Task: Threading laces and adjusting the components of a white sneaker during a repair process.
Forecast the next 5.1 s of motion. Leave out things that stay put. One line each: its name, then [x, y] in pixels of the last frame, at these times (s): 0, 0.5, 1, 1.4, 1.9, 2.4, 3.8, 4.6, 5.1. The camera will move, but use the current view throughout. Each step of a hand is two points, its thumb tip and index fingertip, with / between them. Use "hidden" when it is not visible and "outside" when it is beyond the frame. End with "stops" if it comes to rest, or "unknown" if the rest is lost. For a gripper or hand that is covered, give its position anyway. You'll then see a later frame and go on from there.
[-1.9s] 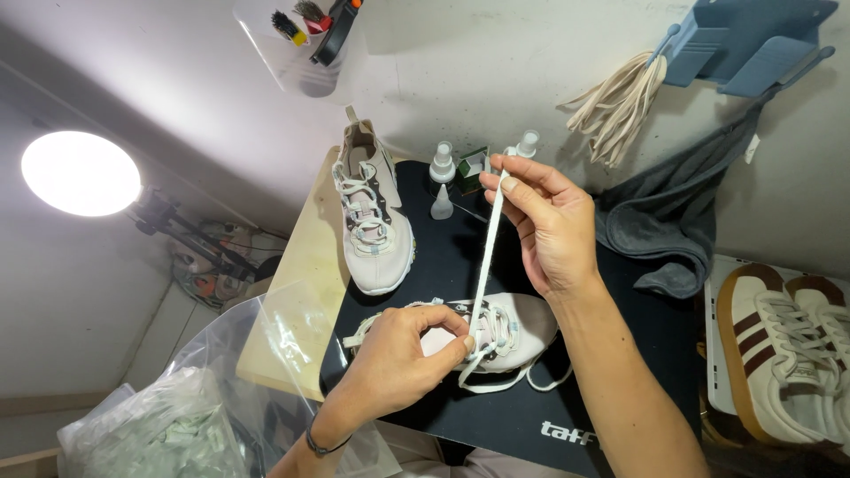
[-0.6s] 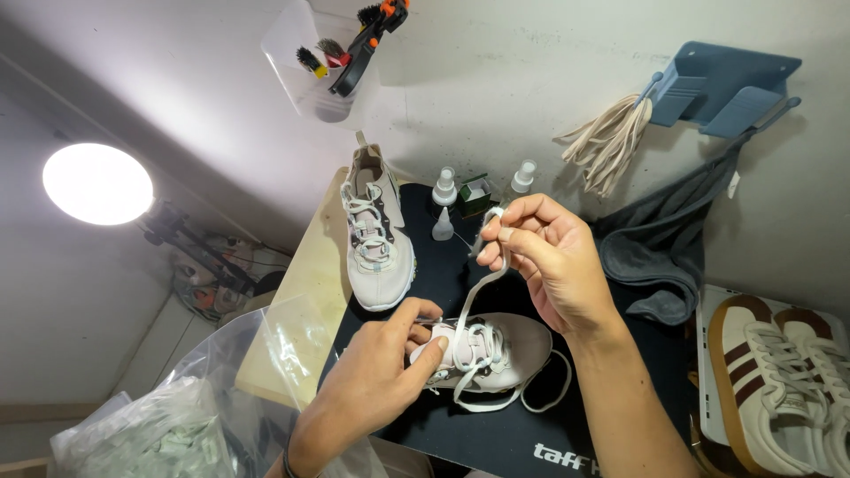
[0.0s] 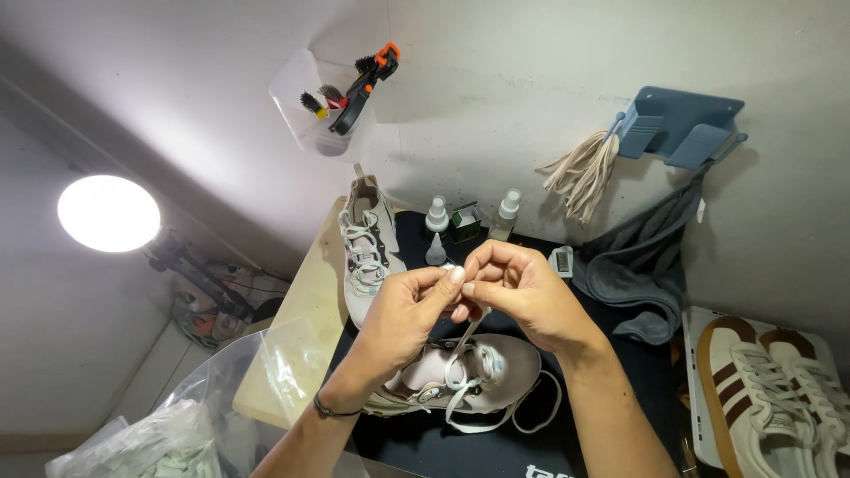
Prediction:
white sneaker: [452, 376] [452, 376] [452, 376] [452, 376] [452, 376] [452, 376] [435, 351] [454, 361] [461, 366]
white shoelace: [473, 327] [485, 304] [481, 297] [459, 302] [481, 306] [526, 346] [460, 358] [472, 350] [473, 350]
left hand: [464, 269]/[480, 286] [445, 240]/[453, 244] [434, 225]/[449, 234] [446, 249]/[460, 264] [483, 336]/[466, 368] [408, 313]/[402, 308] [417, 354]/[411, 331] [452, 353]/[458, 336] [462, 350]/[464, 338]
right hand: [459, 294]/[457, 281] [475, 301]/[485, 279] [482, 297]/[502, 283] [484, 287]/[474, 285] [478, 250]/[466, 271] [484, 262]/[471, 272] [450, 322]/[449, 328] [479, 339]/[472, 347] [484, 343]/[477, 349]

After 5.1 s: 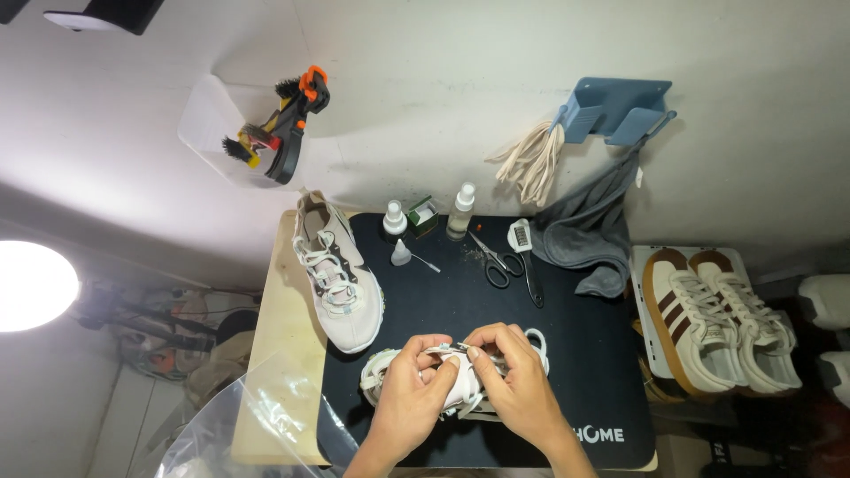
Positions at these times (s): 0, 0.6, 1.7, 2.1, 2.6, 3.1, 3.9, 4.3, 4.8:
white shoelace: [465, 356] [474, 350] [468, 341] [457, 343] [453, 343] [387, 339] [421, 344] [446, 321] [446, 321]
left hand: [455, 359]/[452, 341] [452, 362]/[450, 344] [449, 348]/[451, 339] [447, 350]/[453, 341] [437, 339]/[438, 351] [280, 295]/[296, 305] [378, 314]/[380, 332] [425, 335]/[416, 337] [453, 384]/[438, 401]
right hand: [474, 348]/[468, 352] [483, 351]/[480, 351] [476, 343]/[476, 350] [461, 344]/[458, 345] [447, 356]/[446, 343] [456, 349]/[451, 343] [464, 358]/[456, 351] [479, 339]/[468, 345] [480, 354]/[469, 352]

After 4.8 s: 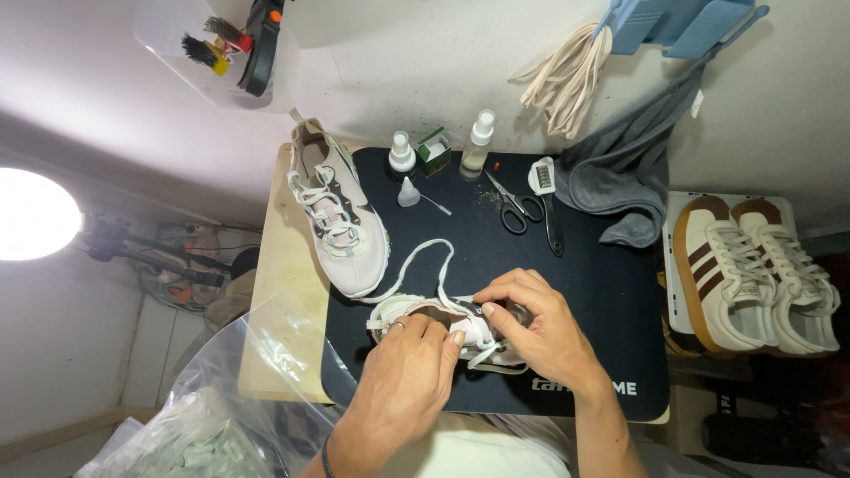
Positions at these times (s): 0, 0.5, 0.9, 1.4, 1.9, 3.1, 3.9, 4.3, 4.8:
white shoelace: [445, 272] [445, 272] [445, 272] [445, 294] [451, 302] [436, 304] [450, 313] [453, 308] [462, 314]
left hand: [455, 337]/[438, 352] [459, 332]/[451, 353] [448, 335]/[446, 353] [446, 333]/[443, 343] [465, 340]/[445, 325] [468, 339]/[438, 333] [447, 317]/[440, 321] [455, 306]/[429, 335] [441, 293]/[436, 283]
right hand: [486, 307]/[474, 305] [480, 319]/[483, 332] [474, 333]/[477, 336] [476, 328]/[475, 333] [484, 332]/[479, 332] [458, 325]/[460, 325] [467, 315]/[459, 328] [462, 310]/[463, 310] [482, 304]/[478, 317]

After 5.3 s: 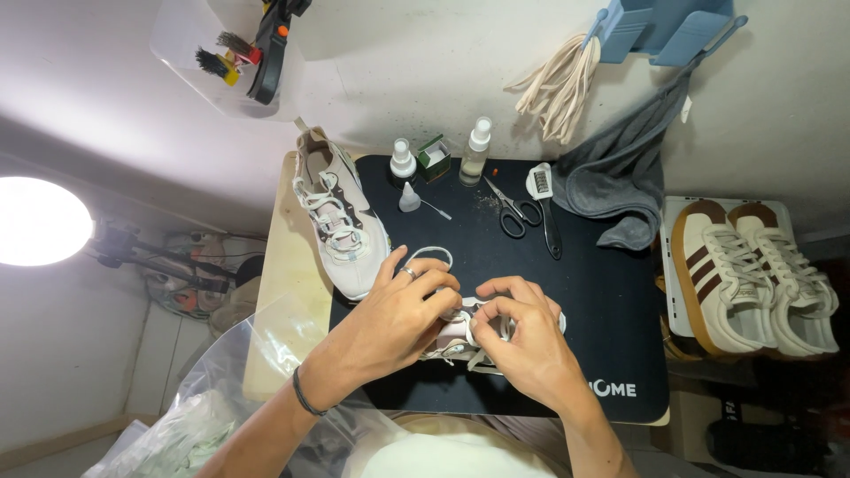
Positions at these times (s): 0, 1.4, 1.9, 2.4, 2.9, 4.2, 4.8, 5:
white sneaker: [460, 335] [465, 333] [473, 337] [473, 337] [480, 327] [480, 337] [479, 329] [479, 329]
white shoelace: [465, 311] [464, 307] [470, 314] [483, 321] [484, 354] [489, 298] [469, 285] [470, 285]
left hand: [446, 320]/[447, 312] [455, 304]/[426, 333] [465, 323]/[451, 357] [451, 325]/[442, 336] [463, 318]/[443, 292] [508, 333]/[502, 323] [493, 304]/[494, 329] [494, 306]/[499, 324]
right hand: [477, 324]/[476, 335] [488, 325]/[488, 332] [489, 326]/[489, 328] [508, 315]/[499, 317] [497, 361]/[490, 378] [485, 247]/[476, 230] [501, 305]/[499, 320] [485, 337]/[486, 334]

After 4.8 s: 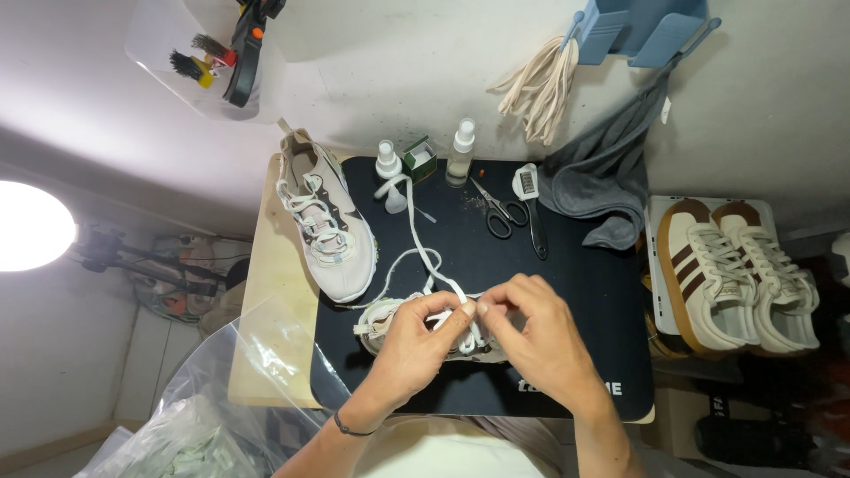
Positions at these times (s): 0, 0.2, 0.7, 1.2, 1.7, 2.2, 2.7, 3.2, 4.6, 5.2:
white shoelace: [452, 284] [453, 285] [452, 285] [469, 316] [476, 331] [482, 328] [475, 324] [493, 343] [481, 341] [478, 345]
left hand: [475, 303]/[476, 328] [475, 305]/[481, 323] [475, 305]/[487, 317] [477, 307]/[486, 318] [478, 308]/[473, 337] [479, 308]/[478, 333] [481, 307]/[490, 318] [476, 307]/[483, 320] [466, 324]/[488, 311] [464, 318]/[457, 297]
right hand: [483, 304]/[481, 319] [468, 336]/[470, 333] [467, 327]/[469, 333] [483, 354]/[478, 346] [500, 393]/[516, 400] [489, 349]/[508, 362] [474, 327]/[469, 322] [518, 363]/[523, 371] [494, 312]/[487, 316] [495, 340]/[491, 344]

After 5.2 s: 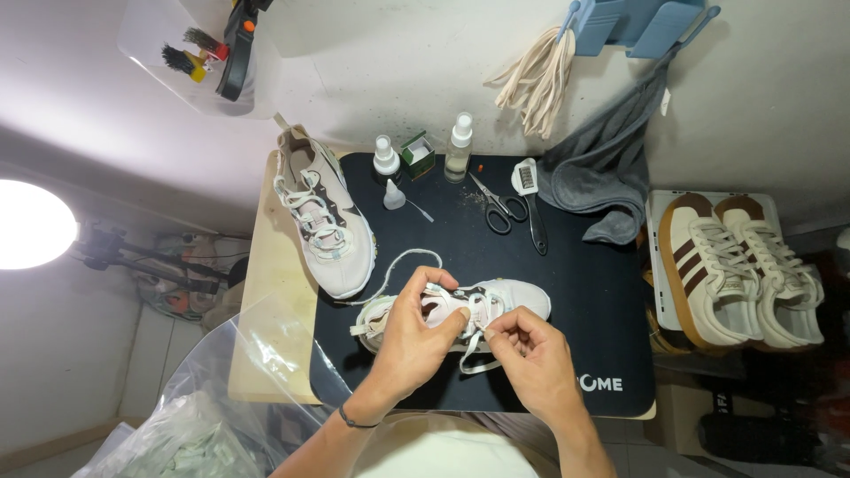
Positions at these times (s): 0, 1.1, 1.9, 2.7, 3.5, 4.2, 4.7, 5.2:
white shoelace: [475, 340] [470, 338] [473, 336] [469, 337] [471, 331] [466, 294] [466, 317] [467, 292]
left hand: [460, 312]/[453, 292] [460, 307]/[446, 289] [461, 309]/[449, 290] [460, 315]/[450, 289] [462, 322]/[451, 293] [474, 308]/[470, 318] [454, 284]/[453, 293] [455, 281]/[456, 293]
right hand: [492, 335]/[488, 339] [478, 328]/[480, 344] [477, 327]/[481, 338] [472, 319]/[467, 312] [482, 298]/[472, 310] [491, 238]/[487, 237] [464, 304]/[462, 304] [460, 281]/[464, 283]

